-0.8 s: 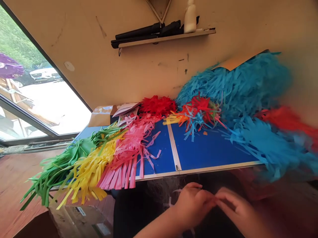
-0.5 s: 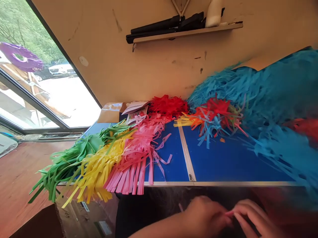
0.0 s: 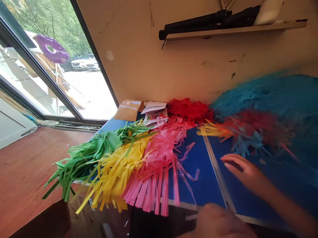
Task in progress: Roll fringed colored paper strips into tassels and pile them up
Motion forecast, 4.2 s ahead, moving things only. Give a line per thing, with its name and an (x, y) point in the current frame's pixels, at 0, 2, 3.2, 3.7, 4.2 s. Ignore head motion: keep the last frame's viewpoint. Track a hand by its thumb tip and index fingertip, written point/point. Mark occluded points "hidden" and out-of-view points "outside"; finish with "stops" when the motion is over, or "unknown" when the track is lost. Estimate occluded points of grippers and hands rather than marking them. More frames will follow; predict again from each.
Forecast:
pink paper tassel: (193, 218) (214, 183) (231, 217) (232, 217) (232, 213)
left hand: outside (212, 178)/(214, 185) (218, 171)/(223, 179) (225, 178)/(218, 178) (231, 181)/(224, 183)
right hand: (226, 162)/(221, 161) (193, 123)/(194, 121) (216, 139)/(215, 139) (226, 175)/(226, 174) (226, 178)/(229, 178)

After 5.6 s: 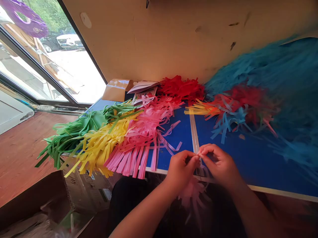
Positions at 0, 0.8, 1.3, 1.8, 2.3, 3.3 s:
left hand: (198, 156)/(199, 159) (198, 158)/(201, 163) (198, 157)/(201, 160) (198, 158)/(201, 160) (198, 157)/(200, 160) (199, 162)/(199, 166)
right hand: (201, 154)/(202, 156) (200, 155)/(199, 155) (204, 153)/(201, 158) (206, 158)/(203, 159) stops

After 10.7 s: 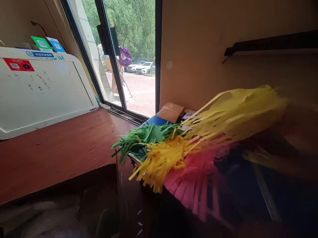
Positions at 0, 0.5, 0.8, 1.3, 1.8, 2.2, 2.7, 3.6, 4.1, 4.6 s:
yellow fringed paper sheet: (238, 158) outside (308, 210) (301, 221) (289, 215) (300, 225) (293, 219) (294, 214) (301, 214) (293, 213)

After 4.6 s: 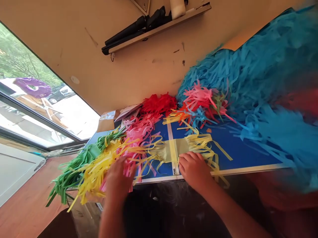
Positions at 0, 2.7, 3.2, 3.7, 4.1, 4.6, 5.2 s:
yellow fringed paper sheet: (176, 149) (184, 158) (179, 164) (175, 159) (173, 154) (180, 160) (178, 160)
left hand: (134, 164)/(130, 157) (182, 177)/(182, 160) (180, 182)/(178, 178) (166, 160)/(166, 162) (162, 158)/(162, 160) (171, 161)/(170, 161) (165, 159)/(165, 159)
right hand: (181, 162)/(180, 165) (195, 178)/(190, 160) (194, 175)/(190, 175) (183, 152)/(186, 156) (178, 147)/(183, 150) (186, 153)/(191, 158) (185, 150)/(189, 153)

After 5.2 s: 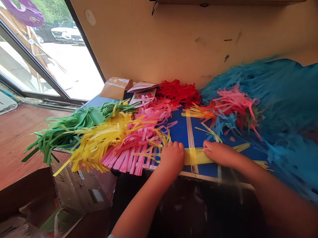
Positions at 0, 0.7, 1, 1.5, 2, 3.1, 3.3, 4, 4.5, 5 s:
yellow fringed paper sheet: (194, 156) (193, 156) (192, 155) (191, 155) (196, 154) (196, 158) (197, 158) (199, 155) (197, 165) (198, 160)
left hand: (181, 152)/(179, 151) (180, 149)/(178, 148) (180, 148)/(178, 148) (177, 147)/(177, 147) (208, 184)/(199, 158) (200, 186)/(192, 164) (192, 163)/(191, 152) (195, 160)/(193, 144) (189, 177)/(194, 167) (133, 133)/(123, 125)
right hand: (205, 148)/(206, 152) (205, 148)/(206, 152) (206, 148)/(207, 152) (206, 147)/(204, 146) (204, 147)/(206, 142) (201, 170)/(197, 160) (205, 165)/(199, 157) (215, 166)/(214, 168) (213, 178)/(202, 175) (218, 176)/(211, 173)

